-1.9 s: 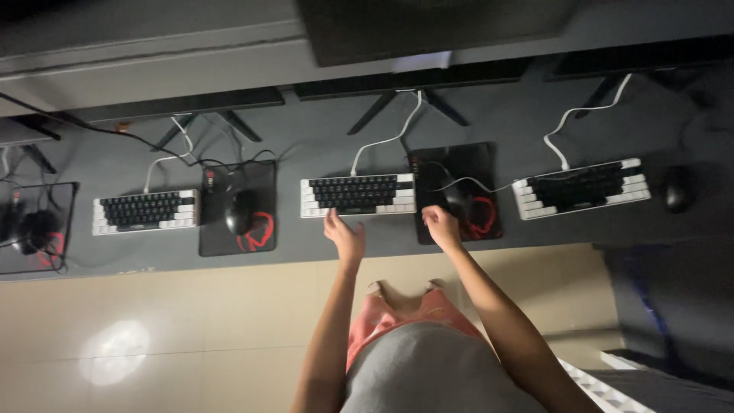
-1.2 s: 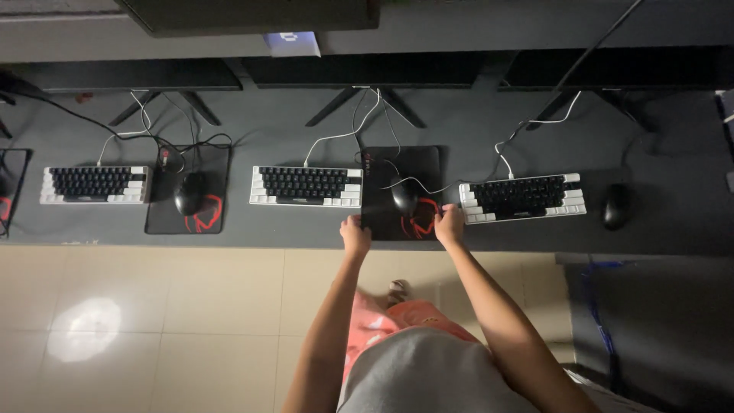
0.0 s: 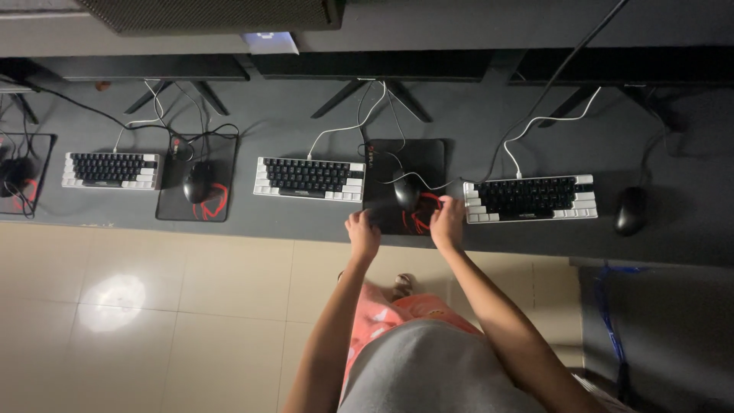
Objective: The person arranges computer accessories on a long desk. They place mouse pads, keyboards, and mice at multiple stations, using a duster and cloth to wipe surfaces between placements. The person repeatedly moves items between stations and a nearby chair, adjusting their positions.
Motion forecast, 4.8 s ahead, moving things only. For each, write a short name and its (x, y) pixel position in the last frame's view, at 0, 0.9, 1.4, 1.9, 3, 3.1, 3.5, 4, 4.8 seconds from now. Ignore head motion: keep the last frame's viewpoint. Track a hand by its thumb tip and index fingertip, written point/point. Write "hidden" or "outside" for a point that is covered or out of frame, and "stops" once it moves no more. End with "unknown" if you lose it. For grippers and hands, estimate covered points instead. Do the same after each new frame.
black mouse pad with red logo: (404, 187) (375, 239) stops
black wired mouse: (406, 190) (411, 197) (366, 243) stops
black mouse pad with red logo: hidden hidden hidden outside outside outside outside outside (593, 291)
left hand: (372, 226)/(367, 209) (389, 244)/(391, 223) (396, 257)/(396, 231) (586, 300)/(605, 277) outside outside outside outside (536, 260)/(535, 240)
right hand: (438, 210)/(445, 198) (403, 217)/(415, 187) (402, 248)/(417, 227) (616, 307)/(634, 284) outside outside outside outside (650, 324)/(656, 292)

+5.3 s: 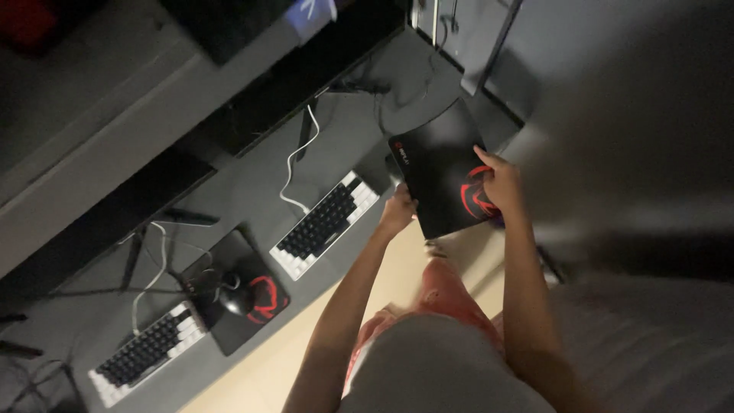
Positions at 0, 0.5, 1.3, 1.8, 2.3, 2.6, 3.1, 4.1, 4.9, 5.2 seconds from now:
black mouse pad with red logo: (445, 171) (459, 160) (430, 163) (413, 168) (427, 154) stops
black wired mouse: (393, 168) (393, 168) (396, 172) (420, 169) (434, 160) (437, 159) (439, 164) stops
black and white keyboard: (325, 226) (325, 226) (325, 226) (325, 226) (325, 226) (325, 226) (325, 226) (324, 229) (331, 218) (336, 216)
left hand: (414, 201)/(410, 188) (435, 190)/(430, 179) (411, 174)/(383, 162) (442, 181)/(414, 157) (447, 178)/(435, 149) (449, 181)/(442, 150) (394, 193)/(385, 177) (310, 257)/(285, 267) (318, 245)/(291, 259) (386, 223)/(389, 222)
right hand: (492, 171)/(477, 144) (503, 152)/(486, 132) (465, 156)/(453, 137) (449, 156)/(435, 136) (465, 144)/(454, 122) (471, 141)/(459, 121) (411, 177)/(395, 165) (361, 205)/(351, 183) (370, 196)/(363, 172) (425, 154)/(422, 135)

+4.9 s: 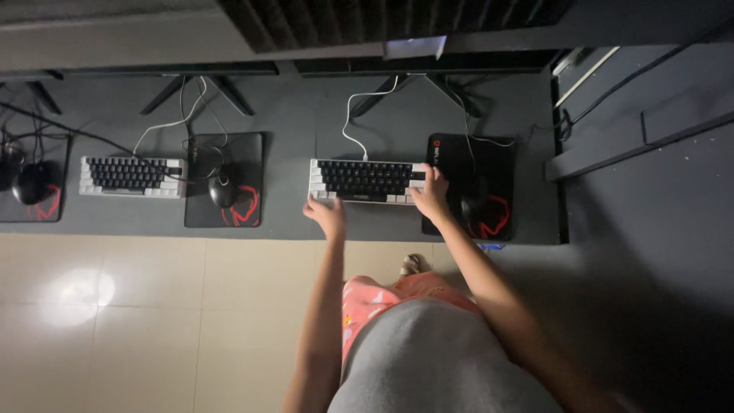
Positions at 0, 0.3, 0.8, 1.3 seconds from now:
left hand: (337, 197)/(307, 192) (409, 219)/(412, 220) (431, 220)/(430, 223) (433, 224)/(429, 220)
right hand: (412, 187)/(423, 164) (487, 186)/(498, 168) (514, 195)/(521, 193) (517, 193)/(523, 188)

